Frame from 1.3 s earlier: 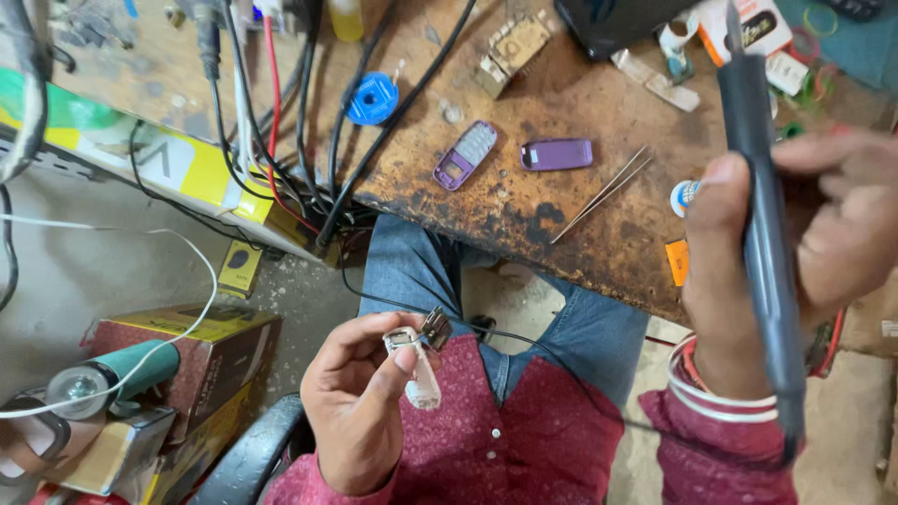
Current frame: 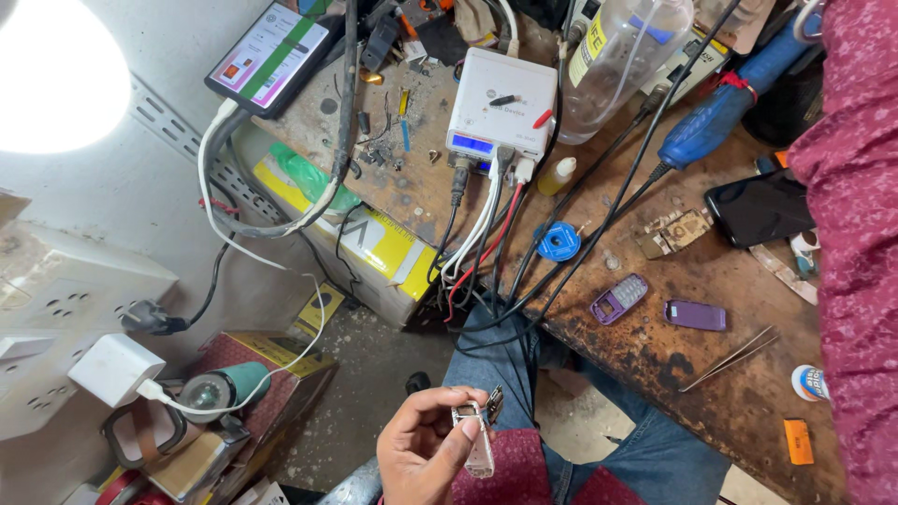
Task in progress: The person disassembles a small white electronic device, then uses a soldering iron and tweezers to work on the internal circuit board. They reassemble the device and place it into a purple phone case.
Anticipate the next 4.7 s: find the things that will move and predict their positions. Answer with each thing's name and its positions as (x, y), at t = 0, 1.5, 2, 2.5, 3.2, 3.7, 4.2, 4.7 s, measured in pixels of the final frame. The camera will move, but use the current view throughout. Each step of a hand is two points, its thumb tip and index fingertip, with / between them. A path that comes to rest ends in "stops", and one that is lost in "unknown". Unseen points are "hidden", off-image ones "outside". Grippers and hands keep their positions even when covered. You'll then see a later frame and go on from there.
white plastic phone frame: (474, 440) outside outside outside outside outside outside outside
green circuit board with small screen: (494, 405) outside outside outside outside outside outside outside
left hand: (470, 426)/(460, 399) outside outside/(674, 504) outside/(688, 495) outside outside outside outside
right hand: (631, 260)/(657, 217) outside outside outside outside outside outside outside

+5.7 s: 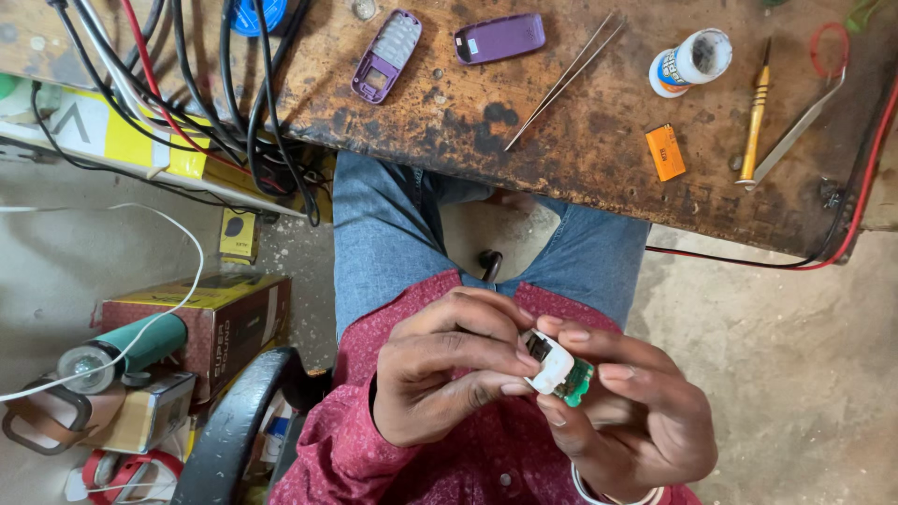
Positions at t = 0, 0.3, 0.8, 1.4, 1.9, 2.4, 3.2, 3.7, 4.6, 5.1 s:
white plastic phone frame: (549, 363) (547, 363) (530, 320) (527, 312) (534, 317) (539, 322) (541, 321) (541, 324) (553, 357) (554, 346)
green circuit board with small screen: (575, 380) (572, 379) (550, 331) (546, 321) (549, 321) (554, 324) (551, 325) (551, 326) (566, 361) (564, 351)
left hand: (522, 397)/(527, 366) (519, 394)/(523, 366) (510, 360)/(518, 322) (513, 352)/(514, 313) (517, 361)/(523, 320) (521, 366)/(525, 326) (523, 373)/(526, 325) (533, 366)/(530, 320) (532, 387)/(539, 349) (536, 378)/(548, 342)
right hand: (551, 398)/(613, 363) (552, 400)/(608, 360) (539, 358)/(582, 323) (534, 346)/(571, 314) (534, 345)/(574, 315) (541, 346)/(576, 321) (541, 347)/(568, 320) (543, 348)/(572, 322) (547, 384)/(575, 364) (551, 376)/(577, 356)

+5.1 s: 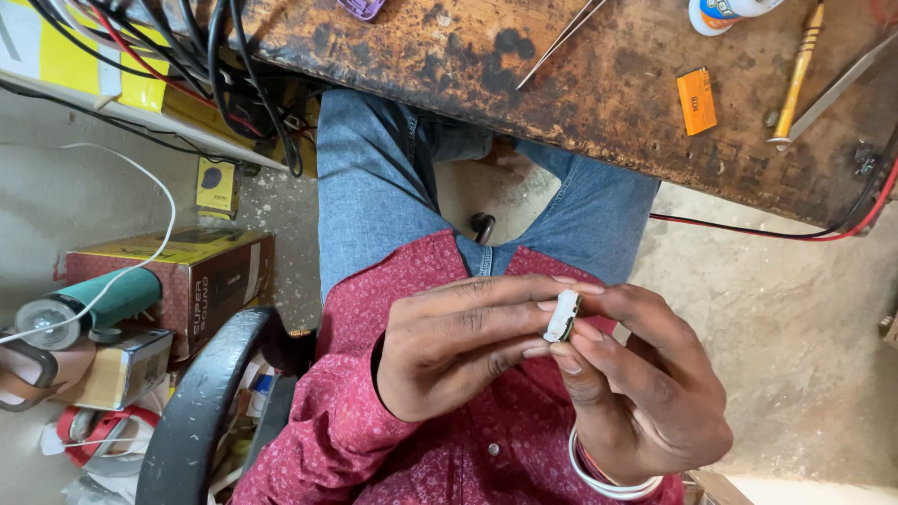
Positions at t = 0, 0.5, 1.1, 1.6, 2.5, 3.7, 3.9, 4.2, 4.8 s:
white plastic phone frame: (561, 316) (537, 292) (547, 287) (541, 301) (540, 316) (528, 336) (523, 337) (520, 332) (526, 328)
green circuit board with small screen: (572, 321) (536, 318) (558, 301) (539, 313) (539, 329) (588, 343) (579, 338) (569, 327) (559, 346)
left hand: (538, 351)/(556, 311) (511, 306)/(542, 274) (534, 326)/(535, 273) (533, 331)/(524, 284) (526, 379)/(521, 300) (529, 381)/(530, 307) (527, 382)/(525, 311) (526, 375)/(522, 302) (513, 360)/(532, 290)
right hand: (555, 349)/(588, 328) (569, 301)/(580, 270) (581, 306)/(592, 287) (566, 312)/(580, 306) (535, 336)/(576, 320) (618, 386)/(581, 330) (611, 379)/(583, 310) (594, 371)/(593, 302) (571, 382)/(572, 321)

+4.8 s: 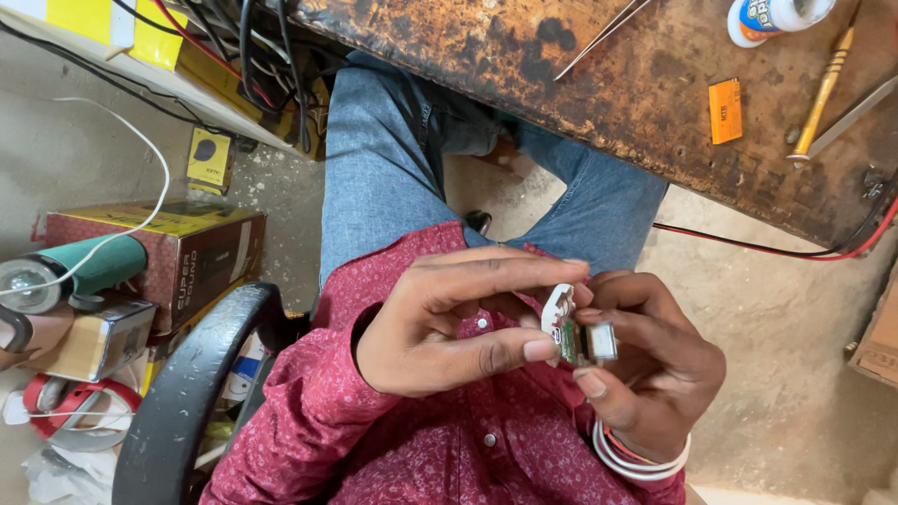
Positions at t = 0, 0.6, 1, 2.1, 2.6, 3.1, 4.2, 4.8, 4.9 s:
white plastic phone frame: (556, 316) (551, 306) (554, 324) (568, 299) (567, 306) (581, 303) (557, 305) (568, 300) (575, 301)
green circuit board with small screen: (577, 339) (542, 338) (545, 351) (561, 341) (573, 339) (611, 318) (582, 316) stops
left hand: (539, 348)/(566, 278) (525, 305)/(555, 279) (528, 315)/(560, 284) (522, 342)/(560, 314) (538, 334)/(583, 275) (558, 316)/(582, 279) (552, 333)/(571, 278) (551, 332)/(578, 275) (552, 338)/(576, 284)
right hand: (587, 376)/(591, 316) (554, 362)/(576, 308) (554, 382)/(585, 330) (567, 364)/(604, 319) (578, 358)/(612, 312) (627, 361)/(624, 305) (589, 344)/(602, 307) (573, 362)/(613, 309) (572, 369)/(613, 317)

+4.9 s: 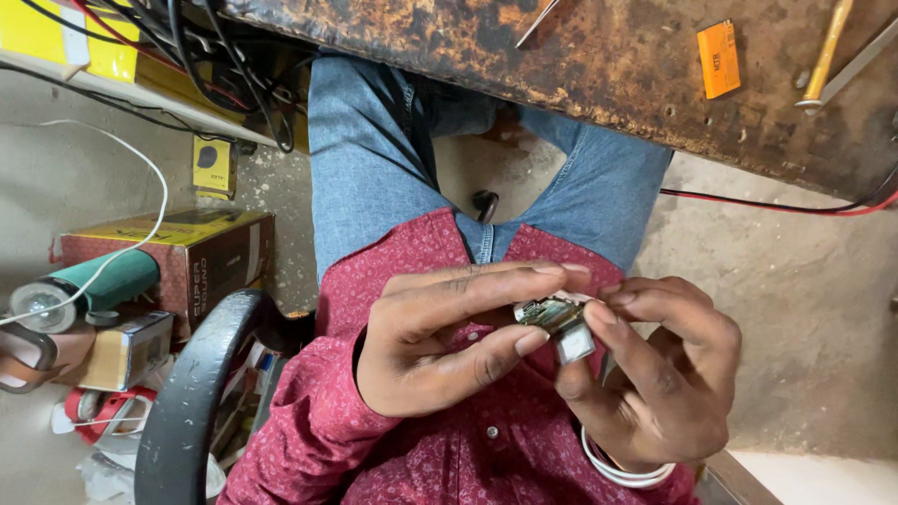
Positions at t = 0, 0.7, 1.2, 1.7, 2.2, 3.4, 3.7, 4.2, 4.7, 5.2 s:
white plastic phone frame: (550, 300) (541, 314) (535, 344) (534, 345) (532, 348) (536, 336) (528, 305) (592, 299) (578, 312) (554, 331)
green circuit board with small screen: (557, 316) (559, 322) (554, 362) (569, 355) (568, 363) (535, 392) (535, 393) (593, 351) (582, 344) (559, 354)
left hand: (529, 341)/(548, 282) (536, 352)/(554, 295) (524, 368)/(558, 313) (532, 367)/(566, 312) (527, 369)/(561, 321) (516, 326)/(575, 303) (508, 351)/(563, 244) (518, 349)/(570, 297) (541, 346)/(587, 294) (538, 359)/(570, 313)
right hand: (557, 372)/(598, 311) (559, 354)/(605, 314) (567, 391)/(595, 338) (579, 382)/(611, 328) (586, 397)/(609, 331) (549, 423)/(572, 361) (556, 405)/(574, 358) (596, 370)/(635, 324) (584, 365)/(629, 320) (576, 380)/(611, 328)

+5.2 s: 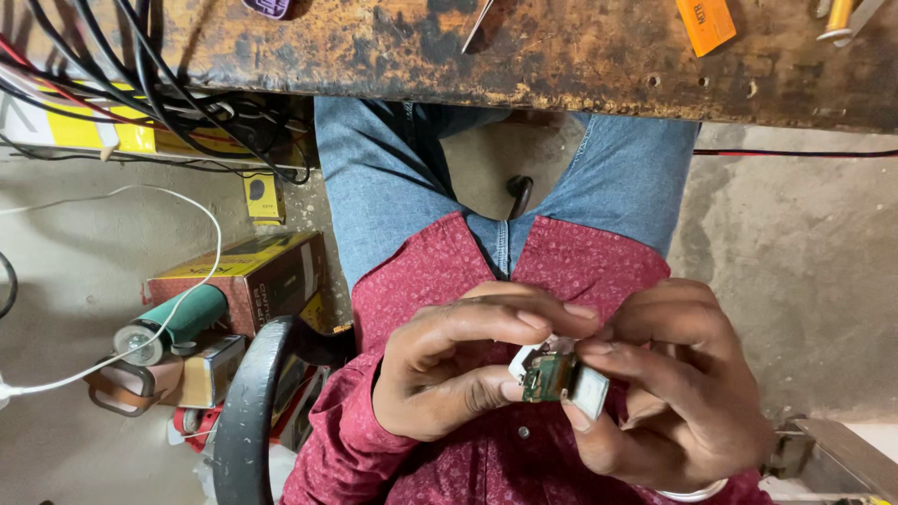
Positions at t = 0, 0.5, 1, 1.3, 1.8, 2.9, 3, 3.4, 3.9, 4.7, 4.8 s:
white plastic phone frame: (528, 358) (520, 363) (516, 361) (520, 352) (522, 341) (553, 319) (559, 322) (583, 332) (540, 306) (470, 265) (466, 261)
green circuit board with small screen: (549, 375) (547, 377) (553, 371) (550, 358) (548, 343) (552, 332) (558, 334) (588, 348) (541, 319) (474, 276) (469, 272)
straight metal tweezers: (480, 22) (480, 22) (480, 22) (480, 22) (480, 22) (480, 22) (480, 22) (480, 22) (480, 22) outside outside
left hand: (519, 387)/(538, 340) (518, 385)/(533, 343) (519, 375)/(535, 338) (516, 373)/(534, 333) (518, 381)/(534, 315) (495, 335)/(486, 300) (502, 339)/(491, 303) (526, 359)/(504, 332) (494, 336)/(474, 303) (434, 299)/(410, 266) (429, 299)/(404, 266)
right hand: (574, 399)/(598, 343) (565, 399)/(594, 340) (582, 403)/(593, 338) (570, 386)/(599, 327) (560, 403)/(599, 323) (591, 348)/(627, 290) (602, 353)/(649, 294) (622, 356)/(678, 320) (695, 313)/(740, 255) outside outside

